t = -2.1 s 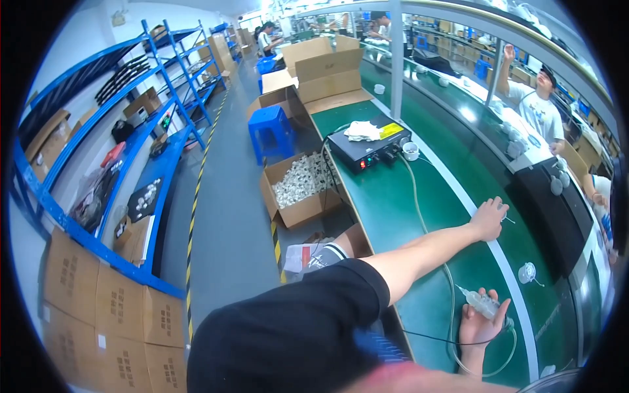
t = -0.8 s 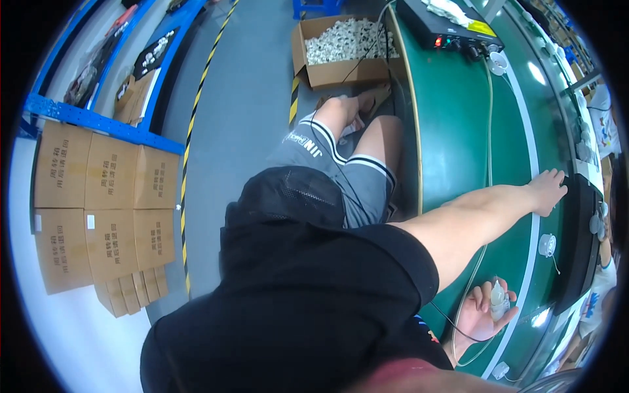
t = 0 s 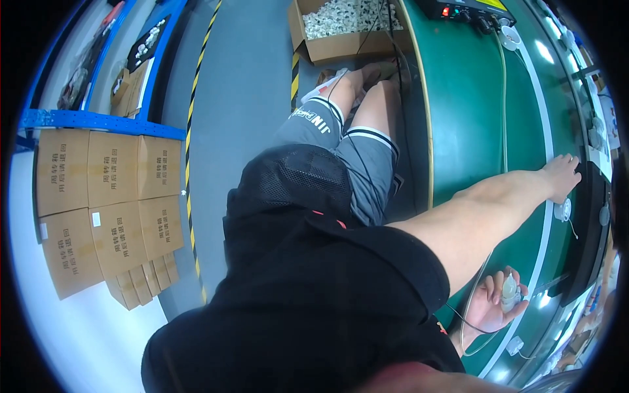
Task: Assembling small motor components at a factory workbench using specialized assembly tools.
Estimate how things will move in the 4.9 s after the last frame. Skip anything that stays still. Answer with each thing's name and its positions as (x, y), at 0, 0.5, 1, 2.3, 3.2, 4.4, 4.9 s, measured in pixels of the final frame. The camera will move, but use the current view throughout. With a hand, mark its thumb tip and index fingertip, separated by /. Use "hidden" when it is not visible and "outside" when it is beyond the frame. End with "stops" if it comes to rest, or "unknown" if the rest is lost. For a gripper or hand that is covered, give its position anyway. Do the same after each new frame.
clear glue syringe with hose: (510, 292) (506, 290) (497, 288) (504, 320) (506, 319) (497, 318) (501, 306)
white round motor housing: (562, 209) (562, 209) hidden (519, 271) (522, 270) (566, 192) (566, 192)
white round motor housing: (515, 346) (515, 346) (515, 346) (515, 346) (515, 346) (536, 310) (532, 280)
left hand: (563, 194)/(572, 177) (568, 194)/(573, 178) (563, 188)/(574, 189) (503, 264)/(524, 271) (505, 264)/(526, 273) (549, 246)/(547, 277) (522, 239)/(543, 240)
right hand: (527, 302)/(524, 291) (523, 301)/(521, 291) (517, 298)/(516, 288) (510, 323)/(515, 303) (509, 321)/(512, 304) (508, 314)/(509, 299) (513, 304)/(516, 289)

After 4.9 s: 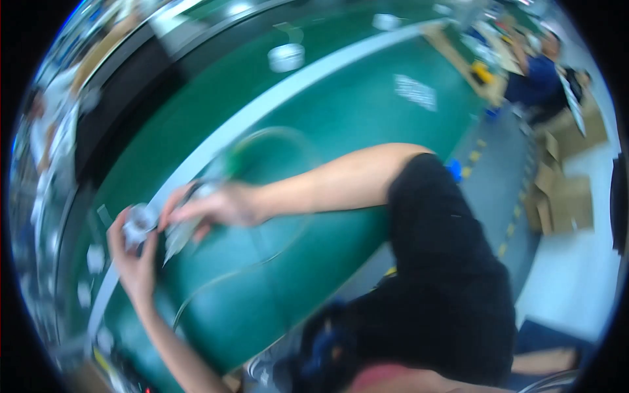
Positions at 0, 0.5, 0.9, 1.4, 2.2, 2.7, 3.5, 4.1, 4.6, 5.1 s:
clear glue syringe with hose: (195, 211) (201, 203) (204, 206) (204, 206) (219, 199) (245, 199) (257, 180) (253, 151) (243, 178) (239, 153)
white round motor housing: (141, 222) (178, 236) (180, 234) (159, 223) (139, 211) (95, 234) stops
white round motor housing: (286, 57) (286, 57) (286, 57) (286, 57) (286, 57) (286, 57) (201, 186) (206, 195) (195, 217) (189, 218)
left hand: (150, 233)/(126, 209) (182, 256)/(159, 230) (182, 256)/(159, 227) unknown
right hand: (174, 214)/(166, 223) (191, 198)/(184, 215) (189, 212)/(184, 217) (188, 215)/(181, 219) (194, 217)/(187, 221) (223, 233)/(216, 234) (250, 173)/(243, 181) (250, 130)/(235, 140) (225, 181)/(212, 191) (219, 152)/(205, 165)

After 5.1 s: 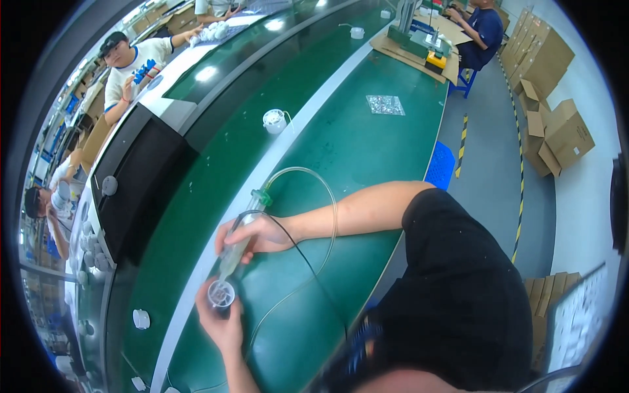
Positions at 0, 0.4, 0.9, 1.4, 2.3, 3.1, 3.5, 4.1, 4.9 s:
clear glue syringe with hose: (242, 236) (245, 228) (234, 284) (248, 307) hidden (241, 290) (215, 294) (216, 291) (221, 291)
white round motor housing: (221, 294) (218, 295) (213, 317) (218, 336) (217, 323) (179, 318) (174, 325) (160, 324) (149, 358)
left hand: (235, 299)/(209, 280) (233, 295)/(209, 282) (226, 319)/(199, 309) (236, 341)/(208, 322) (233, 338)/(208, 318) (195, 330)/(170, 320) (189, 335)/(164, 331) (175, 337)/(153, 331) (197, 326)/(191, 317)
right hand: (227, 240)/(220, 252) (234, 222)/(225, 232) (217, 270)/(209, 282) (231, 307)/(224, 311) unknown

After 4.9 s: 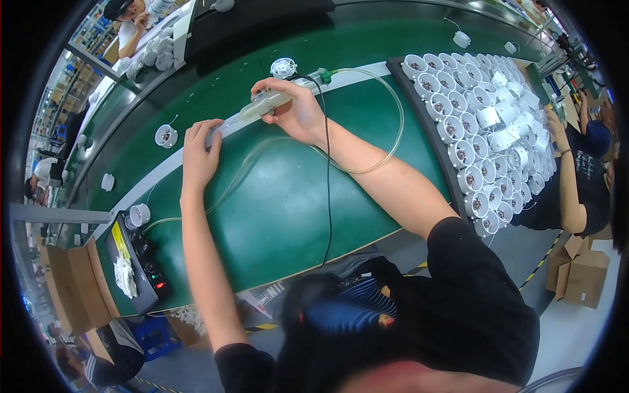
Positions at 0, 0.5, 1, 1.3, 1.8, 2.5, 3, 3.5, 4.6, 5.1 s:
clear glue syringe with hose: (278, 97) (284, 88) (291, 82) (300, 73) (292, 64) (280, 82) (276, 94) (276, 90) hidden hidden
white round motor housing: (283, 69) (283, 69) (211, 116) (225, 129) (230, 114) (225, 124) (222, 133) (222, 129) hidden hidden
left hand: (217, 132)/(219, 122) (236, 102)/(256, 78) (228, 122)/(211, 102) (243, 137)/(229, 109) (251, 113)/(239, 89) (246, 119)/(234, 94) (240, 136)/(228, 107) (241, 130)/(229, 102) unknown
right hand: (272, 79)/(256, 89) (287, 70)/(272, 76) (290, 63)/(273, 69) (305, 53)/(287, 59) (297, 45)/(280, 55) (282, 59)/(269, 64) (265, 82)/(255, 89) (264, 78)/(256, 84) unknown

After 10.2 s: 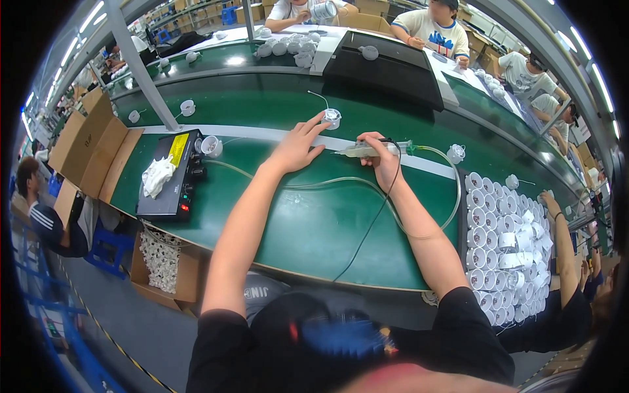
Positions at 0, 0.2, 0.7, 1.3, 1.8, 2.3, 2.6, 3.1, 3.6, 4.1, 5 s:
white round motor housing: (331, 119) (324, 117) (307, 124) (326, 138) (329, 143) (330, 142) (331, 142) (295, 111) stops
white round motor housing: (456, 153) (456, 153) (456, 153) (456, 153) (456, 153) (456, 153) (456, 153) (456, 153) (456, 153) (323, 121) (314, 122)
left hand: (321, 147)/(329, 124) (320, 143)/(325, 119) (309, 135)/(305, 110) (327, 154)/(326, 129) (329, 158)/(333, 134) unknown
right hand: (367, 136)/(360, 139) (368, 136)/(360, 139) (368, 136)/(359, 138) (380, 133)/(369, 133) (378, 131)/(368, 132) (370, 133)/(361, 135) (371, 133)/(362, 134) (378, 133)/(366, 133) (391, 129)/(376, 125) (398, 126)/(368, 126) (402, 126)/(373, 128)

